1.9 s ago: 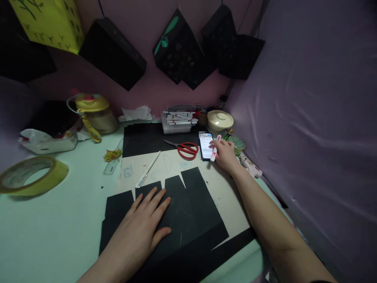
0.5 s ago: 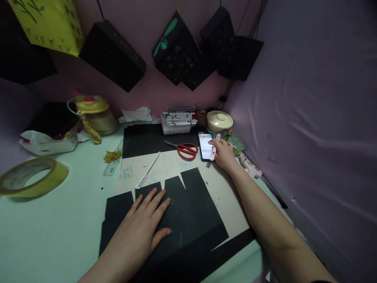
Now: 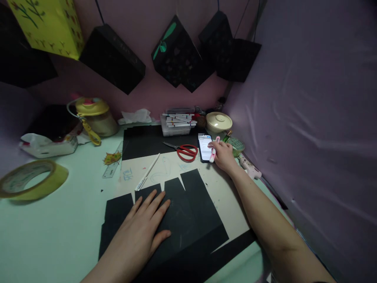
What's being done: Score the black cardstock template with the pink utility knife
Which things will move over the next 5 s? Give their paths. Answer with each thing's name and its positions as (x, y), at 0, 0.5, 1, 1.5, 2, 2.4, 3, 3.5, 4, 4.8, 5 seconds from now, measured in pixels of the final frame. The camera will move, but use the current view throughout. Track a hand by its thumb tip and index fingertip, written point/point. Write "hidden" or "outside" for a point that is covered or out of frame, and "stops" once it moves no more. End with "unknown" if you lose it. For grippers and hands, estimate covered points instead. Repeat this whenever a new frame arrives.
black smartphone: (206, 149) (206, 149) (206, 149) (205, 147) (207, 144) (152, 185) (132, 192) (145, 202) (146, 200) stops
pink utility knife: (215, 149) (216, 148) (215, 149) (214, 143) (217, 141) (178, 189) (187, 169) (186, 185) stops
left hand: (168, 229)/(171, 203) (168, 228)/(170, 202) (167, 229)/(171, 202) (167, 230)/(171, 202) (174, 245)/(174, 199) (131, 194)/(161, 180) (105, 183)/(140, 171) (124, 189)/(159, 184) (123, 189)/(161, 185) (125, 190)/(164, 186) (127, 189)/(163, 185)
right hand: (213, 151)/(208, 146) (215, 151)/(209, 144) (213, 151)/(208, 144) (202, 150)/(210, 141) (202, 147)/(214, 138) (156, 207)/(171, 179) (184, 176)/(191, 166) (160, 211)/(147, 192) (163, 214)/(147, 201) stops

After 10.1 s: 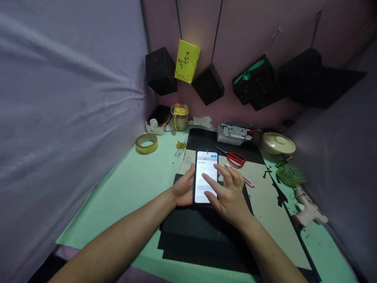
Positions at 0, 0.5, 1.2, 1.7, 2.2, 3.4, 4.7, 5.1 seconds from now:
black smartphone: (206, 178) (203, 174) (216, 173) (271, 183) (262, 176) stops
left hand: (195, 164)/(216, 169) (191, 161)/(215, 168) (194, 161)/(212, 165) (216, 193)/(219, 184) (214, 195)/(218, 185) (214, 204)/(219, 191) stops
right hand: (208, 190)/(204, 176) (220, 182)/(222, 171) (229, 195)/(221, 184) (280, 201)/(276, 195) (270, 191)/(273, 195) (272, 178)/(265, 170) stops

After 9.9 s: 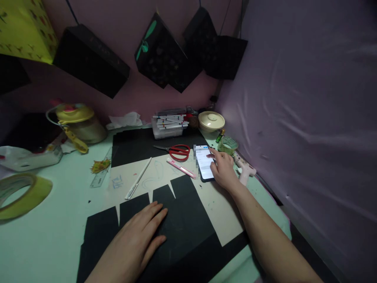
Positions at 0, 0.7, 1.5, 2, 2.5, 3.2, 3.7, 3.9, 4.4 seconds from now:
right hand: (214, 163)/(209, 149) (214, 163)/(209, 150) (215, 163)/(209, 152) (214, 163)/(209, 151) (214, 163)/(208, 151) (213, 164)/(205, 155) (217, 163)/(210, 153) (218, 163)/(211, 154) (222, 163)/(215, 153)

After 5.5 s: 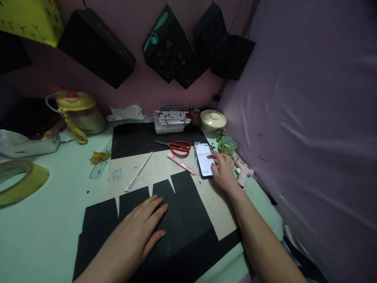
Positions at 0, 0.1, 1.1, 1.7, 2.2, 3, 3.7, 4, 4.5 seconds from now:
right hand: (215, 164)/(210, 152) (214, 165)/(209, 152) (210, 165)/(205, 151) (215, 166)/(207, 160) (216, 164)/(208, 160) (217, 163)/(209, 158) (218, 165)/(212, 167) (220, 164)/(213, 163) (214, 167)/(207, 168)

